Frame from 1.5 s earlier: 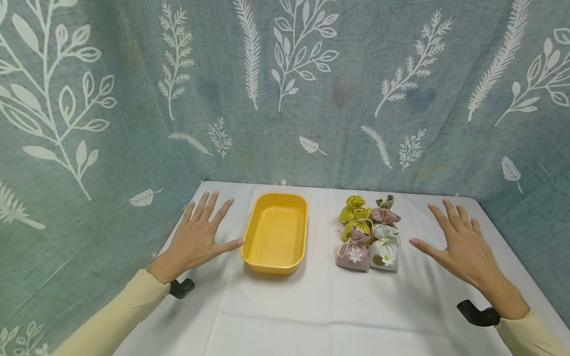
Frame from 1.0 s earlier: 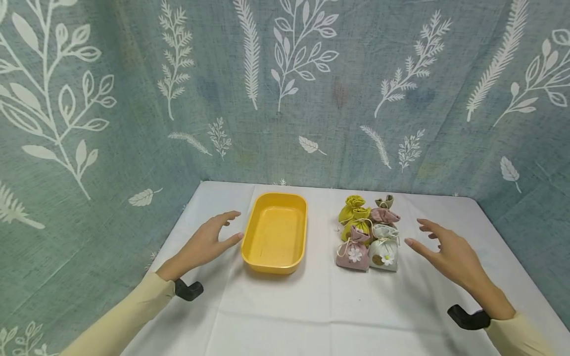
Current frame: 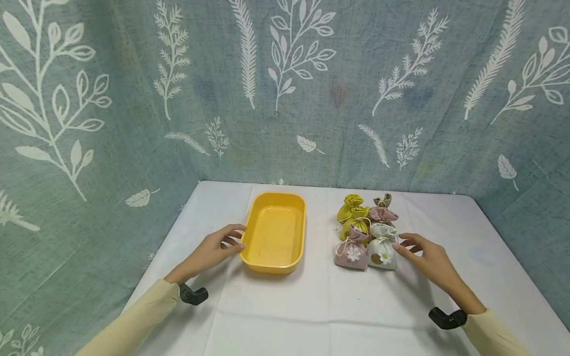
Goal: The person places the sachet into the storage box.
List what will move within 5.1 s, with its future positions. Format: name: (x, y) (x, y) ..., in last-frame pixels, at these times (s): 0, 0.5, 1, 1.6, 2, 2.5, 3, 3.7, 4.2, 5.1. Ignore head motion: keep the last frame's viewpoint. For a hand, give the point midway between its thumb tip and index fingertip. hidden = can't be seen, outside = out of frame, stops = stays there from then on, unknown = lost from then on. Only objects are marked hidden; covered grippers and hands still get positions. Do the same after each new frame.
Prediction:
pale gray-green sachet with flower: (383, 249) (383, 249) (382, 249) (383, 250) (384, 249) (387, 238) (374, 226) (331, 209) (307, 201) (285, 201)
right hand: (385, 240) (381, 236) (378, 237) (380, 249) (376, 246) (380, 233) (365, 220) (327, 209) (299, 200) (276, 199)

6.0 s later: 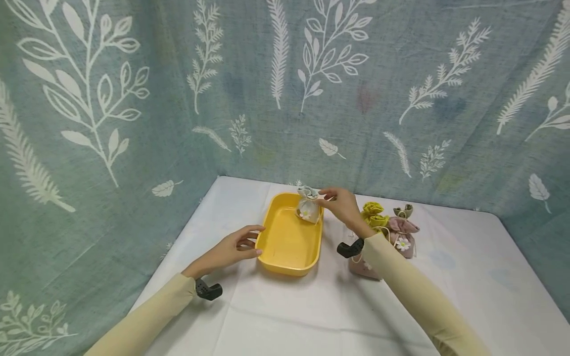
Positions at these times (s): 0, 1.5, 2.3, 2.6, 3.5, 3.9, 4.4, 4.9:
pink sachet with flower: (362, 267) (362, 267) (374, 263) (373, 263) (364, 247) (349, 234) (325, 222) (306, 213)
right hand: (307, 197) (369, 244) (365, 258) (370, 262) (356, 246) (344, 234) (322, 223) (299, 212)

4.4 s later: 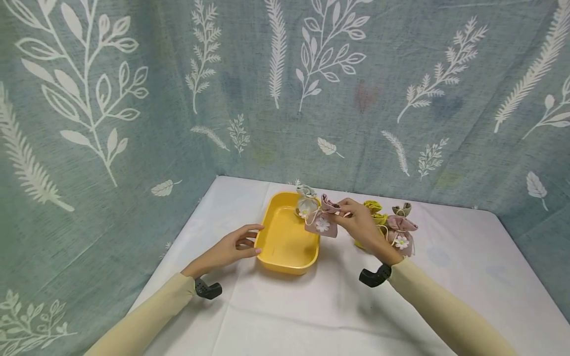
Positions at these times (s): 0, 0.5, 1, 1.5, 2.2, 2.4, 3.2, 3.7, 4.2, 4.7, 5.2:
pink sachet with flower: (322, 221) (304, 212) (289, 207) stops
right hand: (320, 221) (298, 211) (284, 207) (276, 203) (280, 198) (285, 197) (332, 209) (369, 218) (396, 223) (396, 232) (392, 235)

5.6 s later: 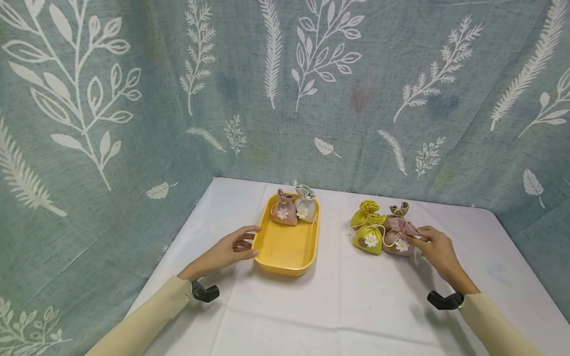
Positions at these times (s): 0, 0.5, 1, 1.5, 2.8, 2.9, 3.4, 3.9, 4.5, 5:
pink sachet with flower: (400, 238) (405, 238) (392, 235) (370, 231) (307, 218) (304, 218) (298, 216) (302, 221) stops
right hand: (393, 235) (399, 234) (385, 232) (363, 226) (301, 217) (298, 217) (291, 217) (297, 216) (320, 210) (356, 219)

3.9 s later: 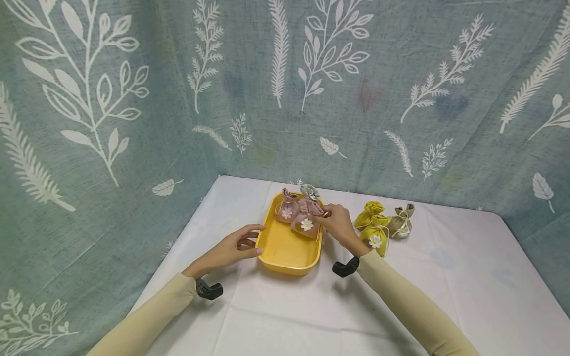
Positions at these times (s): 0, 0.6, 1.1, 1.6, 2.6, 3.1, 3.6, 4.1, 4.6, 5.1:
mustard yellow sachet with flower: (375, 236) (375, 236) (375, 236) (375, 236) (379, 239) (381, 236) (368, 235) (356, 229) (333, 228) (302, 229)
right hand: (302, 216) (324, 210) (361, 220) (374, 235) (366, 228) (367, 227) (356, 226) (342, 222) (320, 222) (291, 224)

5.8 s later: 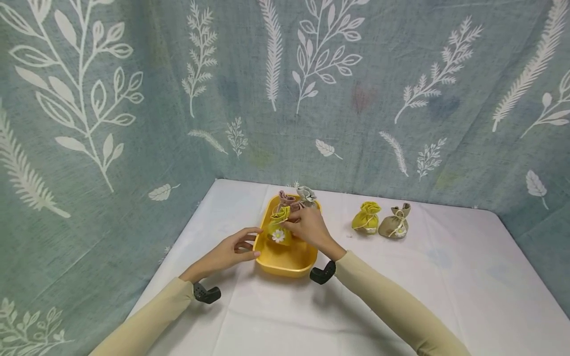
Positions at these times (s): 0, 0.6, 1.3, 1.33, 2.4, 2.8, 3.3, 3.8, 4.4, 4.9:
khaki sachet with flower: (395, 224) (395, 224) (395, 224) (395, 224) (395, 224) (395, 224) (397, 227) (394, 231) (373, 233) (351, 231)
right hand: (272, 224) (281, 217) (340, 218) (343, 219) (391, 217) (389, 217) (390, 220) (384, 224) (361, 224) (339, 223)

